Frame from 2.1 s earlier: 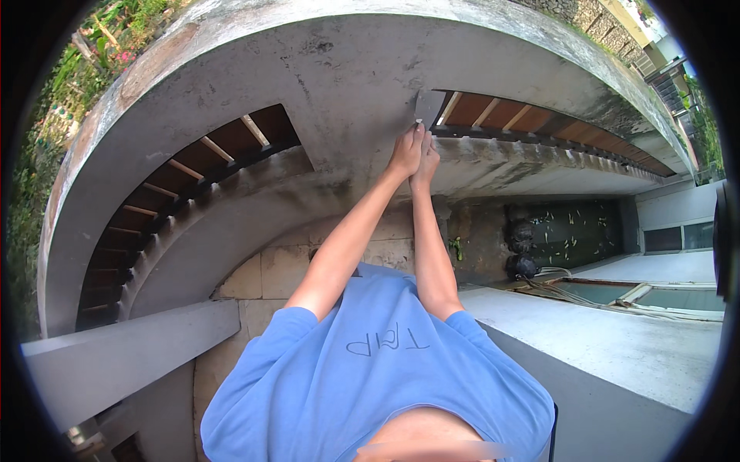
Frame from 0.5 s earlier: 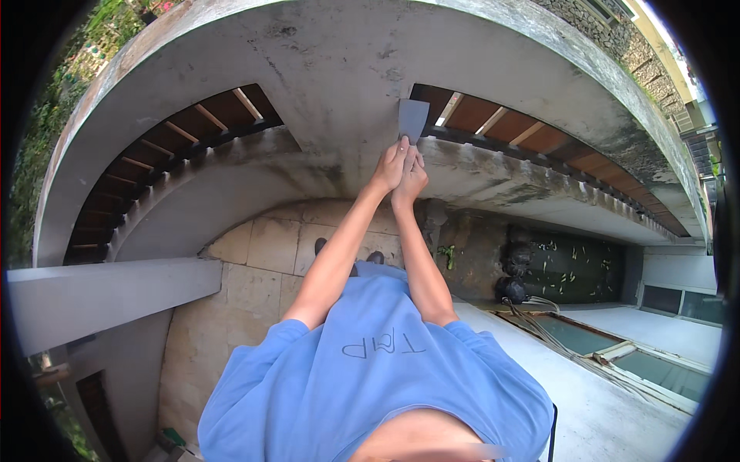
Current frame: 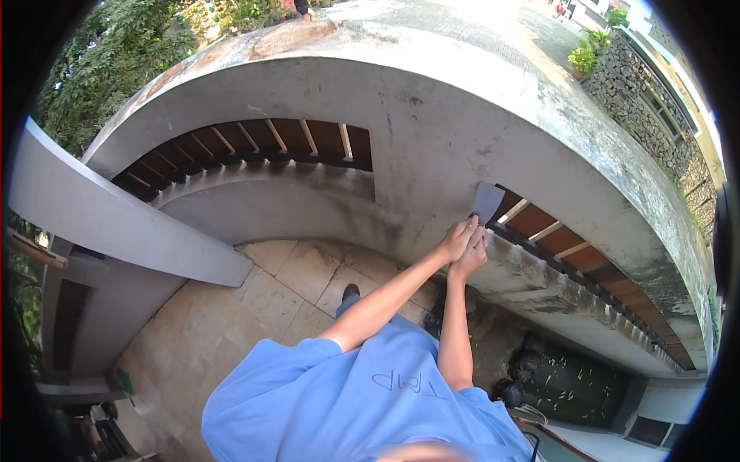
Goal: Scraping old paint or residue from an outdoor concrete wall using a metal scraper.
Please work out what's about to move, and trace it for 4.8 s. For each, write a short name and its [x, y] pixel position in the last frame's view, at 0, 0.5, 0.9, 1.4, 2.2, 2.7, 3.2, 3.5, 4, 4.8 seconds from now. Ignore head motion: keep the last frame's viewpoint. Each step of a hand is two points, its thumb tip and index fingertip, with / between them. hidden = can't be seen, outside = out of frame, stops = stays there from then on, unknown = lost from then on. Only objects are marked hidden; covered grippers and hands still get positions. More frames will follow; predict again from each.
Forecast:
metal scraper: [482, 211] [466, 205] [457, 219] [447, 224] [466, 199] [446, 217] [453, 198] [457, 195] [446, 214] [451, 206]
left hand: [475, 215]/[480, 230] [459, 212]/[464, 230] [450, 224]/[458, 242] [445, 225]/[453, 242] [452, 210]/[458, 225] [443, 223]/[450, 240] [449, 215]/[454, 231] [449, 207]/[457, 227] [441, 220]/[447, 238] [451, 212]/[452, 225]
right hand: [474, 224]/[473, 224] [463, 223]/[459, 223] [456, 235]/[455, 234] [450, 234]/[447, 234] [455, 218]/[452, 219] [446, 233]/[443, 233] [453, 225]/[449, 225] [453, 217]/[449, 217] [447, 230]/[443, 230] [451, 221]/[447, 220]

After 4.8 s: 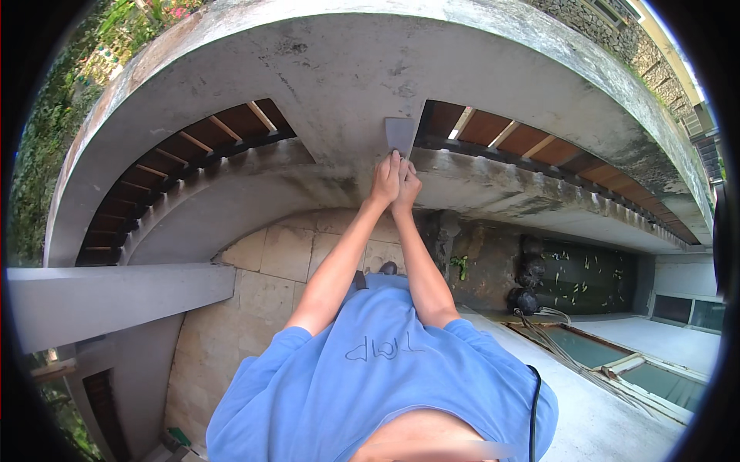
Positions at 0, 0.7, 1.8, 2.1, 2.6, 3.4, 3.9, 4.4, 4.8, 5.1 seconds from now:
metal scraper: [398, 144] [400, 129] [401, 154] [403, 141] [402, 147] [400, 123] [409, 137] [401, 137] stops
left hand: [399, 150]/[406, 163] [395, 146]/[406, 162] [398, 161]/[411, 177] [399, 150]/[412, 167] [399, 148]/[414, 166] [394, 134]/[408, 152] [402, 141]/[416, 157] stops
right hand: [403, 159]/[400, 160] [402, 156]/[399, 156] [406, 169]/[401, 171] [407, 160]/[405, 163] [405, 157]/[403, 157] [402, 144]/[399, 145] [410, 151]/[406, 152] [408, 149]/[406, 148] stops

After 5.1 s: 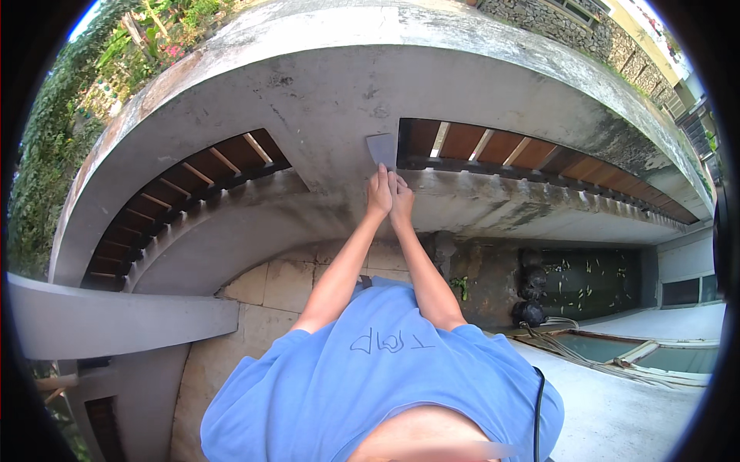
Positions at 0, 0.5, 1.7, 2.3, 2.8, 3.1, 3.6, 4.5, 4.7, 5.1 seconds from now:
metal scraper: [384, 161] [385, 144] [381, 120] [381, 119] [382, 140] [385, 132] [384, 126] [387, 103] [379, 147] [393, 134]
left hand: [379, 163]/[396, 178] [378, 156]/[396, 174] [373, 138]/[390, 159] [376, 128]/[396, 154] [374, 135]/[397, 157] [377, 132]/[402, 156] [376, 129]/[392, 157] [375, 122]/[391, 150] [371, 142]/[388, 168] [377, 132]/[395, 162]
right hand: [387, 171]/[387, 171] [388, 168]/[388, 169] [384, 151]/[382, 154] [389, 142]/[385, 146] [390, 151]/[390, 153] [390, 146]/[391, 149] [386, 144]/[386, 151] [389, 132]/[386, 137] [385, 159]/[382, 165] [387, 149]/[385, 157]

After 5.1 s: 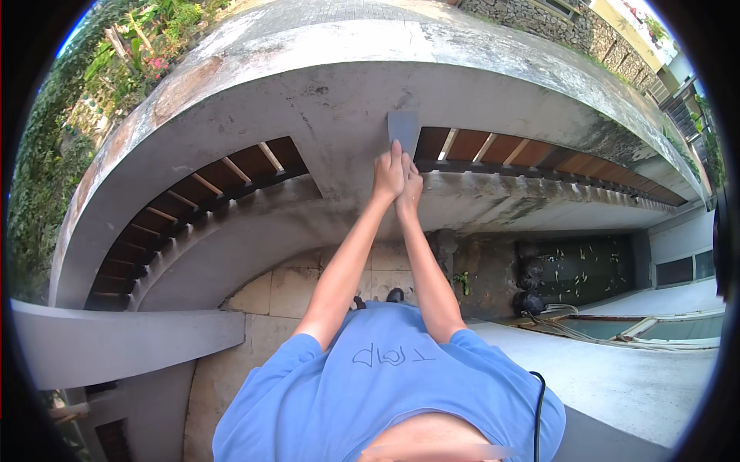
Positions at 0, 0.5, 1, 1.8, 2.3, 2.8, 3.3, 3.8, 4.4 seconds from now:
metal scraper: [402, 140] [399, 145] [397, 130] [398, 147] [391, 147] [355, 157] [350, 121] [350, 142] [346, 143]
left hand: [391, 139]/[406, 166] [391, 145]/[409, 171] [387, 137]/[399, 157] [396, 147]/[404, 165] [387, 152]/[397, 169] [355, 155]/[367, 171] [342, 124]/[359, 145] [344, 145]/[362, 165] [338, 143]/[356, 163]
right hand: [397, 154]/[393, 162] [400, 160]/[388, 173] [394, 149]/[381, 157] [402, 158]/[389, 165] [394, 165]/[388, 170] [363, 163]/[360, 170] [354, 137]/[350, 146] [354, 157]/[350, 165] [349, 156]/[346, 162]

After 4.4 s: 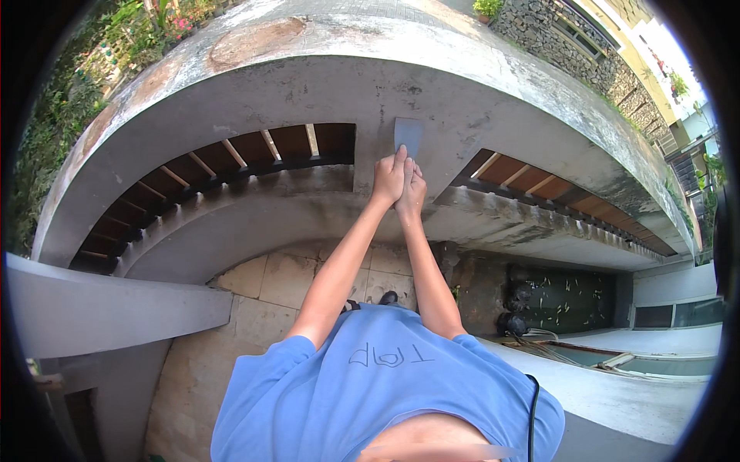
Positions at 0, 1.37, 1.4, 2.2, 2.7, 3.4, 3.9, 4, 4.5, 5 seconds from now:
metal scraper: [407, 146] [431, 142] [432, 139] [410, 157] [396, 165] [391, 161] [379, 189] [381, 199] [387, 163] [383, 174]
left hand: [403, 144]/[412, 166] [426, 146]/[427, 167] [426, 148]/[428, 169] [407, 153]/[413, 172] [394, 167]/[400, 179] [379, 163]/[393, 176] [375, 190]/[384, 207] [375, 201]/[382, 215] [381, 159]/[390, 179] [379, 174]/[385, 192]
right hand: [408, 158]/[399, 163] [427, 166]/[420, 169] [428, 160]/[420, 163] [411, 164]/[403, 170] [397, 180]/[387, 181] [389, 173]/[374, 183] [381, 197]/[370, 205] [379, 208]/[368, 213] [389, 169]/[376, 172] [385, 186]/[374, 187]

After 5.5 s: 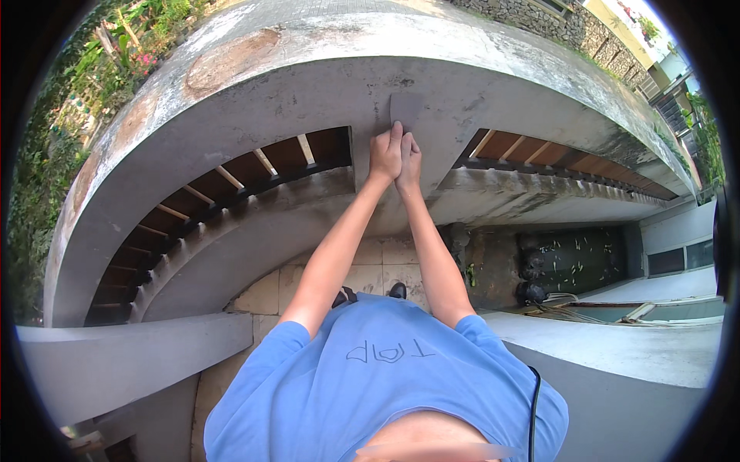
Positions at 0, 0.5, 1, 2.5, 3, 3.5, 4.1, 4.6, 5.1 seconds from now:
metal scraper: [404, 121] [395, 180] [400, 161] [410, 150] [421, 111] [412, 156] [439, 136] [432, 154] [435, 162]
left hand: [398, 132]/[406, 152] [390, 184]/[398, 202] [398, 157]/[407, 176] [408, 153]/[415, 172] [418, 124]/[422, 144] [413, 163]/[419, 181] [439, 136]/[443, 156] [430, 165]/[435, 185] [428, 168]/[434, 186]
right hand: [404, 142]/[389, 149] [396, 193]/[383, 201] [406, 167]/[392, 176] [413, 166]/[398, 171] [421, 137]/[405, 144] [416, 174]/[402, 178] [442, 147]/[428, 154] [434, 176]/[420, 181] [431, 177]/[420, 182]

